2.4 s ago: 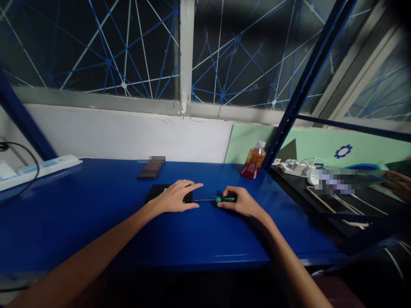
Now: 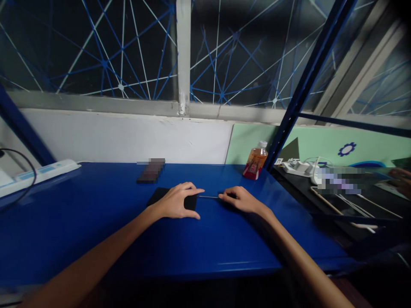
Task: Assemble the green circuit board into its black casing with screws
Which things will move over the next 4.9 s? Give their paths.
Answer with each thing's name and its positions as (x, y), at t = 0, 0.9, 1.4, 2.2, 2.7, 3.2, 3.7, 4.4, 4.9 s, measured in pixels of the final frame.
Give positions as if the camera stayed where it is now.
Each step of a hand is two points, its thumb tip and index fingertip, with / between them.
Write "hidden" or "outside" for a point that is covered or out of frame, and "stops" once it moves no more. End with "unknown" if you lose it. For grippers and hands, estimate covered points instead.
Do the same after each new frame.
black rectangular casing: (173, 199) (179, 193) stops
left hand: (201, 219)/(207, 191) (202, 212)/(208, 185) (201, 211)/(209, 189) (201, 211)/(207, 188) (203, 211)/(204, 189) stops
right hand: (220, 195)/(230, 205) (221, 198)/(229, 196) (222, 196)/(229, 197) (222, 200)/(232, 200) (222, 192)/(231, 201) (220, 197)/(227, 199) stops

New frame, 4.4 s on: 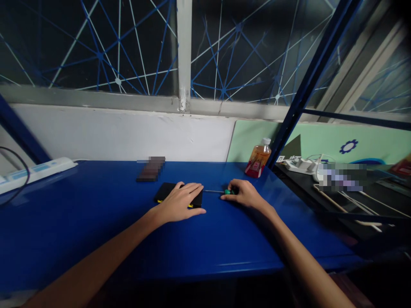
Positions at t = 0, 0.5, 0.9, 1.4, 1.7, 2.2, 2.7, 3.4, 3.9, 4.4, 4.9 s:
green and black screwdriver: (225, 192) (225, 191) (225, 193) (227, 192) (228, 190) (233, 186) (225, 203) stops
right hand: (221, 198)/(230, 193) (223, 192)/(229, 194) (222, 199)/(230, 194) (222, 196)/(232, 195) (224, 194)/(233, 194) (230, 189)/(242, 193) (222, 202)/(235, 209) (221, 204)/(235, 210) (224, 207)/(232, 209) (222, 202)/(230, 206) (223, 211)/(230, 206)

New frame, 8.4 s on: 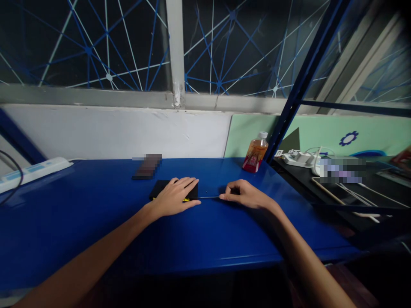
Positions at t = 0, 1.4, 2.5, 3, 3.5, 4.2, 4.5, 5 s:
black rectangular casing: (175, 191) (174, 191) (180, 193) (186, 194) (177, 191) (180, 196) (181, 198) (179, 194)
green and black screwdriver: (222, 197) (223, 194) (230, 184) (230, 183) (230, 183) (229, 185) (223, 196) (223, 196)
left hand: (200, 203)/(201, 180) (198, 197)/(201, 199) (195, 202)/(200, 191) (203, 194)/(204, 184) (193, 183)/(187, 176) (182, 180)/(167, 188) (192, 187)/(196, 178) (190, 180)/(189, 175)
right hand: (222, 197)/(231, 201) (223, 202)/(231, 194) (227, 188)/(236, 186) (228, 189)/(236, 186) (228, 188)/(235, 186) (225, 187)/(235, 191) (222, 195)/(235, 201) (220, 195)/(233, 202)

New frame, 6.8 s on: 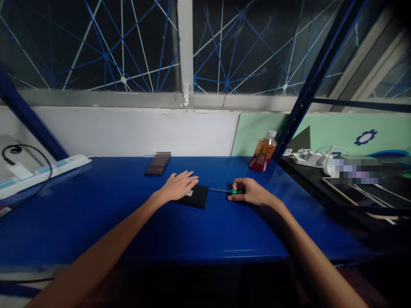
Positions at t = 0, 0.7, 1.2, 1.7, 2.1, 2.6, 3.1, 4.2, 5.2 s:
left hand: (197, 182)/(200, 178) (197, 183)/(199, 178) (197, 182)/(199, 178) (197, 182)/(199, 178) (196, 182)/(199, 178) (196, 182)/(199, 178) (197, 182)/(198, 178) (205, 187)/(207, 182) (208, 190)/(213, 187)
right hand: (229, 197)/(237, 192) (228, 193)/(234, 193) (229, 195)/(239, 196) (231, 188)/(240, 196) (230, 197)/(238, 196) (230, 192)/(239, 197) (230, 189)/(234, 192) (229, 199)/(236, 193) (231, 197)/(237, 191)

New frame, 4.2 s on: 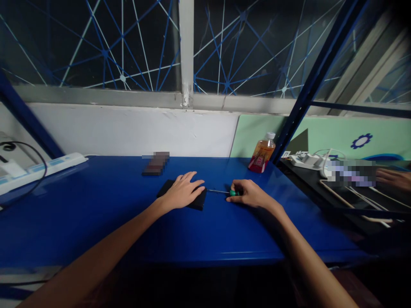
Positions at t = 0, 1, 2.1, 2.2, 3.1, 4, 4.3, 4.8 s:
left hand: (203, 188)/(205, 183) (207, 191)/(211, 188) (210, 200)/(213, 190) (210, 200)/(214, 190) (209, 200)/(216, 192) (209, 192)/(210, 188) (209, 216)/(211, 188) (204, 211)/(206, 186)
right hand: (227, 200)/(234, 194) (229, 198)/(236, 193) (229, 197)/(237, 195) (229, 196)/(237, 196) (228, 196)/(238, 197) (230, 186)/(246, 195) stops

